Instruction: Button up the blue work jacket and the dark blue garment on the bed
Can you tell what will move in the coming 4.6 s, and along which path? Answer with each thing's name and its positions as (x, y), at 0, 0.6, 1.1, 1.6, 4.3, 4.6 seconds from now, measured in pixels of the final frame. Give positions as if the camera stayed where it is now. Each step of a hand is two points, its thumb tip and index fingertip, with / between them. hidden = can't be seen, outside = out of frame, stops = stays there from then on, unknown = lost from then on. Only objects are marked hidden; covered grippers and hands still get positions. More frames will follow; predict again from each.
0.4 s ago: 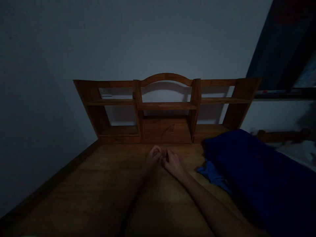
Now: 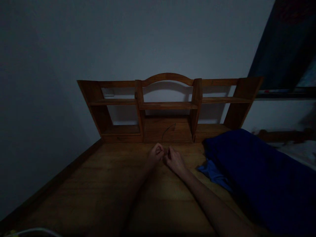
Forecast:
blue work jacket with neon stripe: (214, 173) (214, 173) (217, 184) (232, 193) (224, 176) (220, 172)
left hand: (163, 152)/(161, 151) (162, 153)/(162, 149) (194, 175)/(192, 166) (215, 170)/(214, 169) (209, 162)/(211, 163) (207, 160)/(209, 159)
right hand: (167, 154)/(167, 152) (216, 173)/(217, 161) (222, 184)/(219, 176) (237, 188)/(228, 178) (242, 177)/(237, 164) (226, 198)/(213, 179)

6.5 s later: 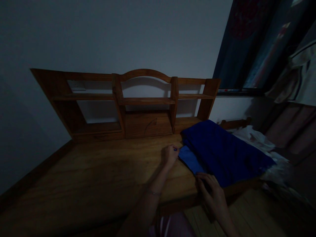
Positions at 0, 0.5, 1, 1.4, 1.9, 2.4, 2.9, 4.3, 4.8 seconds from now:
left hand: (179, 148)/(178, 149) (176, 150)/(177, 151) (180, 148)/(178, 150) (178, 147)/(177, 151) (176, 145)/(174, 146) (179, 152)/(175, 145) (178, 152)/(181, 150) (185, 154)/(187, 149) (187, 155)/(190, 147)

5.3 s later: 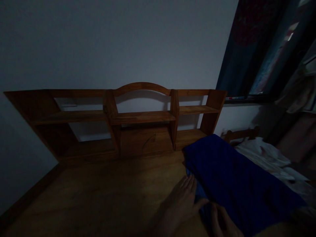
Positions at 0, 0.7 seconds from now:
left hand: (205, 202)/(198, 179) (183, 185)/(187, 176)

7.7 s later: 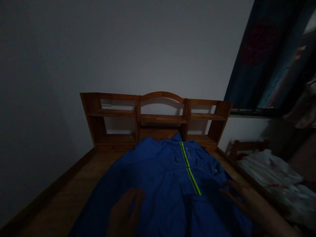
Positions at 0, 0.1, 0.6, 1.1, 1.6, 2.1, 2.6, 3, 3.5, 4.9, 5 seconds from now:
blue work jacket with neon stripe: (168, 184) (168, 184) (167, 176) (166, 175) (165, 176) (165, 177) (166, 177) (166, 177) (167, 175) (168, 178) (168, 178)
left hand: (148, 184)/(149, 184) (170, 171)/(171, 177) (193, 176)/(192, 170) (191, 175)/(191, 171) (192, 175)/(190, 171) (190, 174)/(191, 171) (190, 174)/(191, 172) (191, 174)/(192, 171) (186, 168)/(184, 170) (173, 176)/(173, 176) (173, 176)/(173, 175)
right hand: (223, 192)/(220, 188) (211, 176)/(208, 171) (199, 174)/(197, 170) (196, 173)/(195, 172) (195, 174)/(195, 173) (196, 174)/(196, 174) (195, 175)/(197, 175) (195, 173)/(197, 173) (198, 172)/(196, 171) (176, 177)/(176, 175) (176, 177)/(176, 176)

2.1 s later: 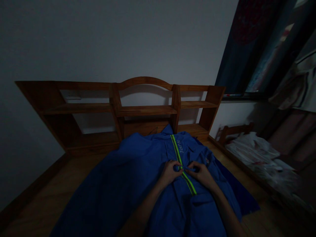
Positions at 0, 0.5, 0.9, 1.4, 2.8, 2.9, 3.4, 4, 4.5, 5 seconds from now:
left hand: (182, 170)/(182, 166) (182, 170)/(183, 167) (183, 170)/(184, 167) (177, 166)/(175, 168) (162, 177)/(163, 175) (163, 176)/(163, 174) (164, 180)/(165, 177) (162, 177)/(164, 174) (165, 178)/(165, 174) (157, 163)/(158, 171)
right hand: (188, 170)/(189, 170) (187, 171)/(190, 171) (187, 169)/(189, 168) (190, 168)/(188, 167) (167, 177)/(167, 175) (166, 178)/(167, 175) (166, 177)/(166, 175) (166, 178)/(167, 176) (169, 176)/(167, 173) (169, 175)/(167, 173)

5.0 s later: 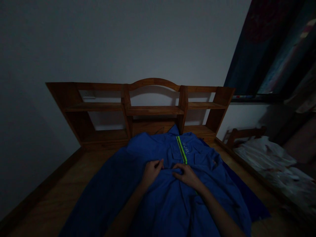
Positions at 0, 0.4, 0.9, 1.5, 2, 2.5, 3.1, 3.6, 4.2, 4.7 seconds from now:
left hand: (163, 160)/(164, 169) (150, 174)/(147, 178) (145, 185)/(146, 179) (144, 181)/(145, 179) (145, 180)/(147, 177) (147, 182)/(147, 178) (146, 177)/(147, 175) (127, 182)/(123, 181) (123, 191)/(120, 186) (120, 188)/(120, 184)
right hand: (175, 173)/(172, 171) (175, 173)/(171, 170) (148, 184)/(148, 178) (148, 181)/(149, 177) (150, 182)/(147, 179) (150, 181)/(147, 178) (149, 180)/(148, 177) stops

